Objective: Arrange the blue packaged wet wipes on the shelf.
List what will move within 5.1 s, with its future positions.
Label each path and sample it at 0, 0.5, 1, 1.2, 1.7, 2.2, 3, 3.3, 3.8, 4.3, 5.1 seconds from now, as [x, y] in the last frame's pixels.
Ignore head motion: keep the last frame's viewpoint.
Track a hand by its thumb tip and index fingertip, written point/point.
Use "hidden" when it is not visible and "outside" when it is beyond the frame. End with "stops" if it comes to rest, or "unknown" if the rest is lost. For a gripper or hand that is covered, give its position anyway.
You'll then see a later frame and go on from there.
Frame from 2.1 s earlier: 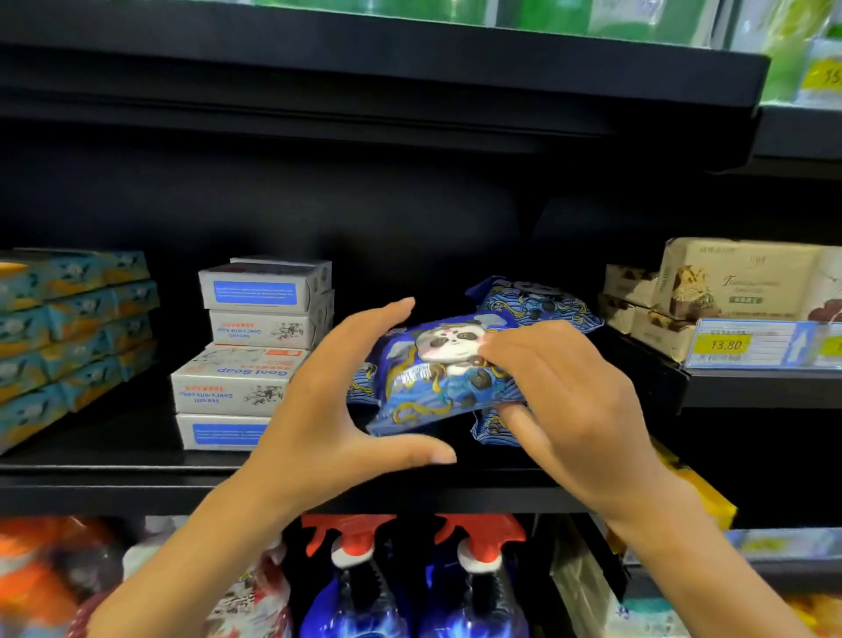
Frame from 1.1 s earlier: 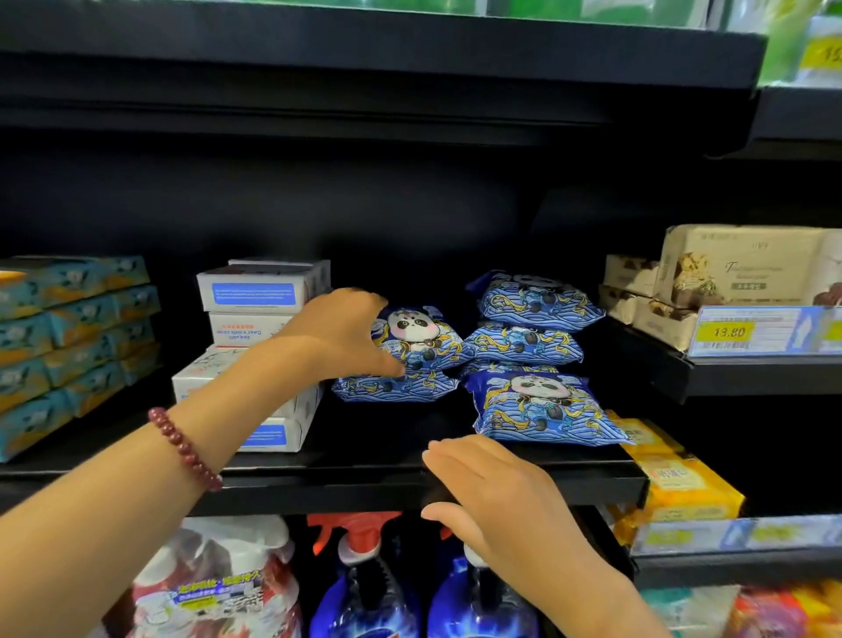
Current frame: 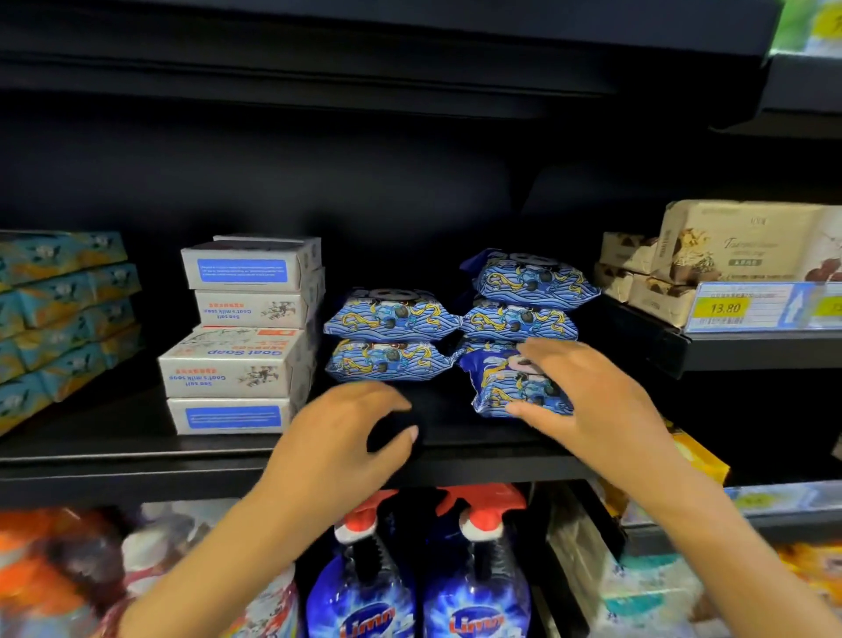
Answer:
blue panda wet wipes pack: [520, 383] [514, 400] [444, 371] [454, 370] [464, 376] [471, 367] [418, 290] [416, 271] [408, 274] [399, 276] [399, 276]
left hand: [418, 423]/[410, 404] [416, 418]/[406, 408] [477, 370]/[464, 335] [471, 397]/[441, 341] [461, 358]/[458, 322] [468, 408]/[447, 331] [416, 341]/[394, 247] [408, 291]/[389, 213] [389, 275]/[396, 248] [431, 377]/[423, 374] [435, 427]/[425, 438]
right hand: [501, 402]/[514, 338] [496, 434]/[498, 344] [444, 401]/[466, 287] [477, 415]/[487, 296] [518, 348]/[521, 336] [490, 415]/[494, 303] [481, 367]/[509, 303] [420, 446]/[432, 395] [429, 462]/[429, 394] [503, 322]/[520, 277] [514, 280]/[543, 259]

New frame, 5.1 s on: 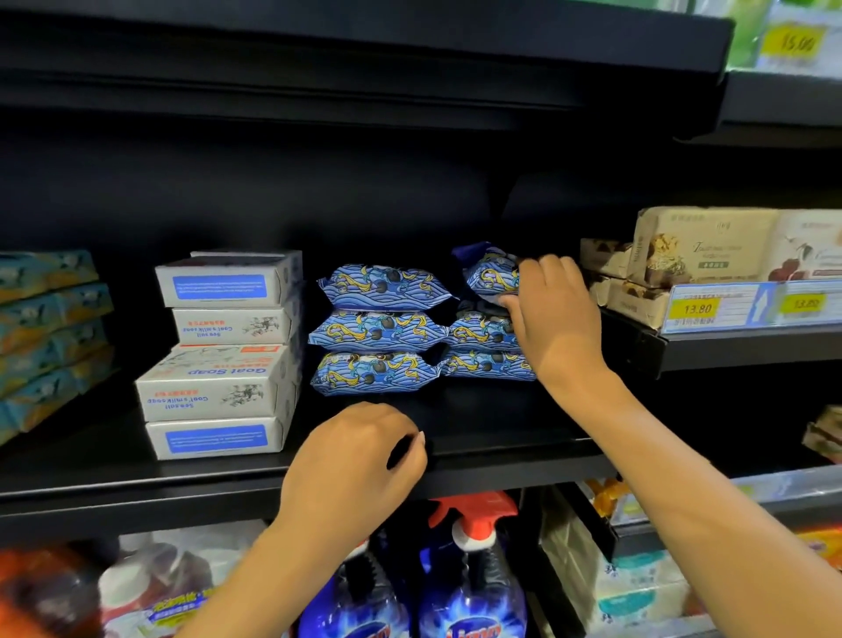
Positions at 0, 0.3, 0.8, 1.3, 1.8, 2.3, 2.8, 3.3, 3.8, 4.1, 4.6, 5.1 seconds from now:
blue panda wet wipes pack: [507, 276] [475, 276] [404, 387] [431, 413] [426, 389] [427, 407] [405, 399] [403, 417] [375, 432] stops
blue panda wet wipes pack: [482, 332] [482, 332] [482, 332] [482, 332] [482, 332] [482, 332] [482, 332] [482, 332] [482, 332] [489, 331] [510, 300] [450, 324]
left hand: [425, 438]/[415, 450] [411, 349]/[409, 337] [425, 397]/[394, 346] [406, 380]/[422, 352] [433, 450]/[398, 358] [442, 451]/[411, 366] [406, 454]/[390, 349] [403, 420]/[418, 374] [433, 431]/[421, 409] [491, 481]/[474, 460] [502, 477]/[486, 451] [446, 322]/[422, 295]
right hand: [497, 288]/[523, 266] [492, 285]/[514, 262] [452, 397]/[457, 297] [494, 374]/[473, 358] [469, 427]/[473, 348] [479, 407]/[467, 371] [449, 439]/[474, 382] [483, 496]/[482, 448] [496, 368]/[505, 337] [486, 346]/[497, 306] [521, 320]/[541, 289] [472, 349]/[470, 313]

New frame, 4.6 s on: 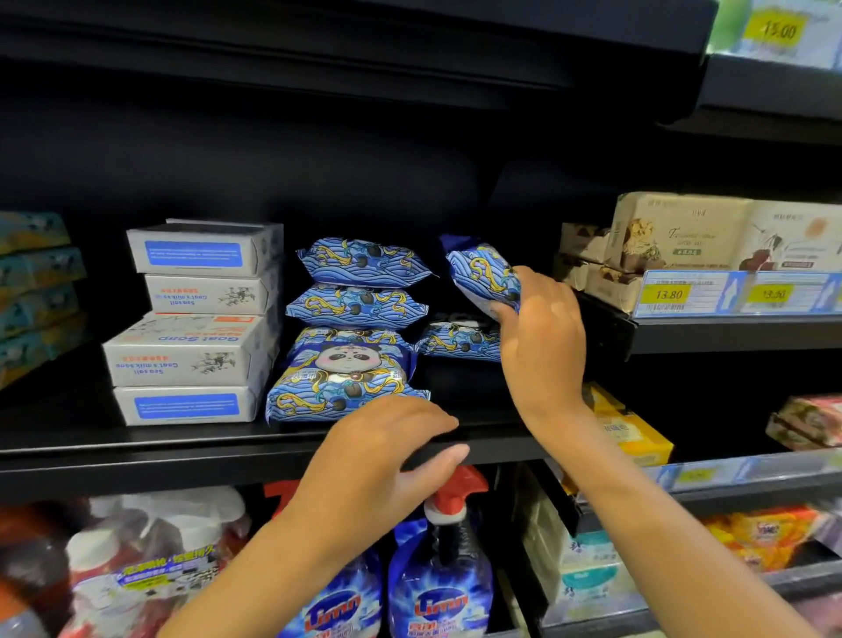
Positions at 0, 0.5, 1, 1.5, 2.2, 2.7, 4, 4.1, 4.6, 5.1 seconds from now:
blue panda wet wipes pack: [484, 276] [407, 283] [402, 320] [388, 323] [371, 332] [367, 337] [354, 338] stops
blue panda wet wipes pack: [460, 339] [460, 339] [460, 339] [460, 339] [460, 339] [460, 339] [481, 348] [481, 348] [518, 313] [428, 274]
left hand: [469, 450]/[455, 426] [416, 294]/[396, 268] [402, 379]/[405, 275] [376, 377]/[378, 283] [390, 398]/[392, 306] [363, 361]/[368, 291] [480, 461]/[478, 434] [485, 457]/[482, 434] [434, 303]/[412, 251] [424, 332]/[409, 266]
right hand: [499, 301]/[520, 271] [442, 323]/[443, 287] [439, 326]/[448, 298] [412, 357]/[449, 276] [416, 330]/[408, 328] [434, 435]/[431, 396] [453, 375]/[472, 320] [459, 379]/[478, 323] [476, 350]/[532, 276] [459, 368]/[478, 252]

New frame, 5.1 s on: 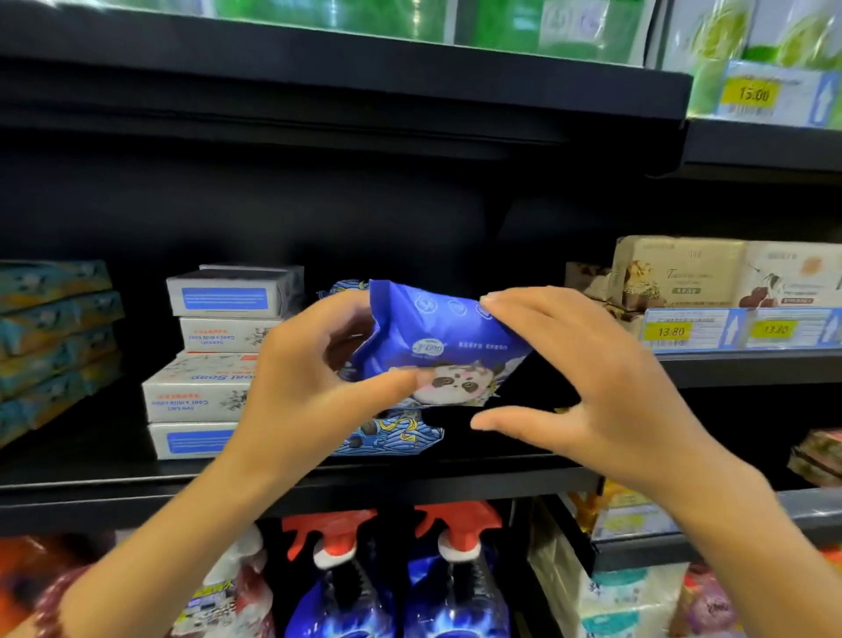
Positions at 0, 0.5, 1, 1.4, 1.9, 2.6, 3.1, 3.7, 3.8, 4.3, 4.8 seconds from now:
blue panda wet wipes pack: [370, 377] [370, 377] [370, 377] [370, 377] [370, 377] [370, 377] [370, 377] [370, 377] [370, 377] [356, 377] [491, 378]
blue panda wet wipes pack: [437, 345] [434, 369] [455, 366] [452, 367] [461, 365] [521, 409] [472, 387] [470, 375] [474, 374] [476, 385] [476, 385]
left hand: [435, 374]/[421, 313] [422, 401]/[416, 316] [413, 389]/[398, 305] [459, 390]/[431, 287] [460, 416]/[434, 306] [444, 491]/[420, 469] [434, 498]/[422, 481] [433, 503]/[422, 484] [424, 495]/[414, 486] [385, 508]/[383, 483] [414, 451]/[393, 374]
right hand: [468, 407]/[485, 298] [492, 342]/[495, 340] [453, 409]/[464, 272] [512, 348]/[498, 325] [484, 385]/[497, 343] [504, 441]/[533, 357] [472, 402]/[466, 348] [470, 393]/[463, 345] [473, 387]/[474, 346] [353, 415]/[363, 325] [468, 411]/[506, 335]

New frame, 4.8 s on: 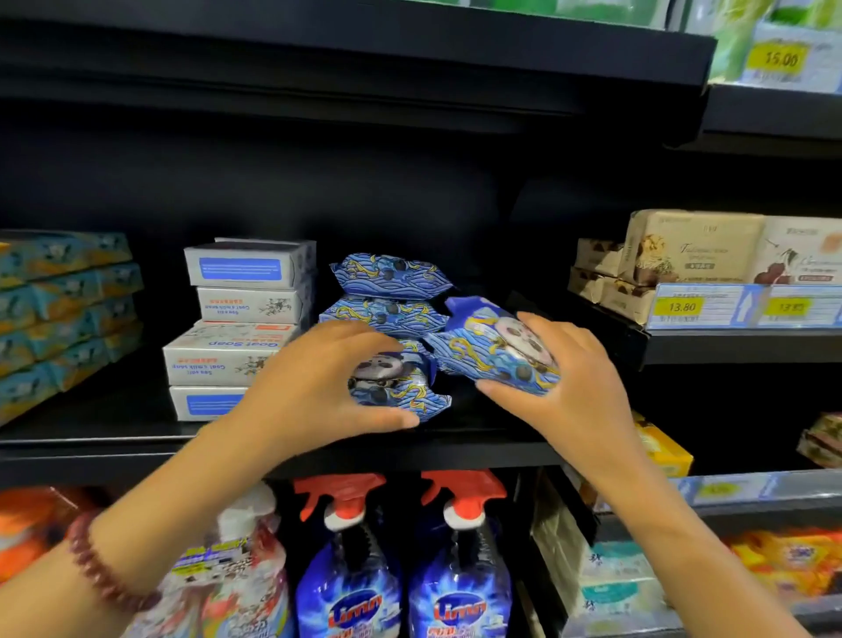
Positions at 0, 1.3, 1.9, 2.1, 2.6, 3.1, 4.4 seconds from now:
blue panda wet wipes pack: [391, 276] [391, 276] [391, 276] [391, 276] [391, 276] [391, 276] [374, 277]
blue panda wet wipes pack: [392, 385] [382, 374] [452, 292] [500, 276] [516, 289] [511, 287] [505, 284]
blue panda wet wipes pack: [497, 346] [482, 319] [517, 323] stops
left hand: [421, 417]/[402, 345] [410, 422]/[398, 346] [480, 342]/[456, 256] [530, 317]/[520, 228] [542, 318]/[526, 268] [510, 293]/[501, 260] [387, 424]/[378, 430]
right hand: [475, 381]/[514, 308] [479, 335]/[481, 297] [491, 373]/[502, 336] [477, 446]/[477, 399] [482, 453]/[477, 401] [482, 454]/[476, 402] [371, 287]/[385, 249]

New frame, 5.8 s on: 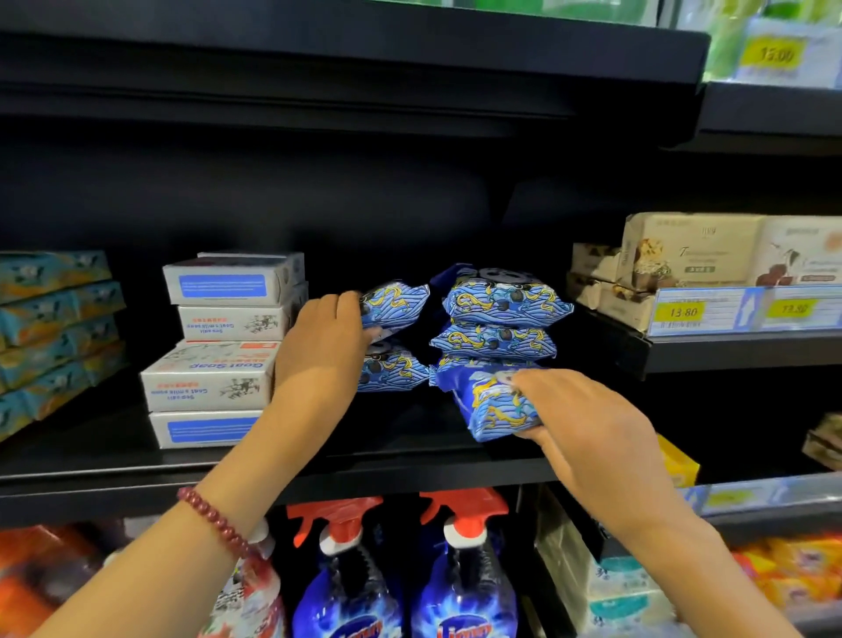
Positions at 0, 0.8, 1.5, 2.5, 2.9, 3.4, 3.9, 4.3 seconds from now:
blue panda wet wipes pack: [384, 309] [528, 323] [542, 363] [512, 371] stops
blue panda wet wipes pack: [500, 400] [516, 415] stops
blue panda wet wipes pack: [392, 370] [392, 370] [392, 370] [352, 370] [348, 367] [341, 292] [509, 299] [508, 316]
left hand: [372, 319]/[349, 293] [494, 353]/[469, 320] [519, 381]/[506, 321] [347, 470]/[342, 457] [348, 470]/[343, 455] [355, 461]/[343, 459] [409, 442]/[395, 454] [418, 435]/[401, 453]
right hand: [524, 428]/[522, 385] [513, 471]/[534, 446] [527, 493]/[527, 455] [329, 395]/[356, 348] [323, 397]/[351, 336] [317, 327]/[344, 248] [503, 341]/[499, 255] [501, 347]/[502, 265]

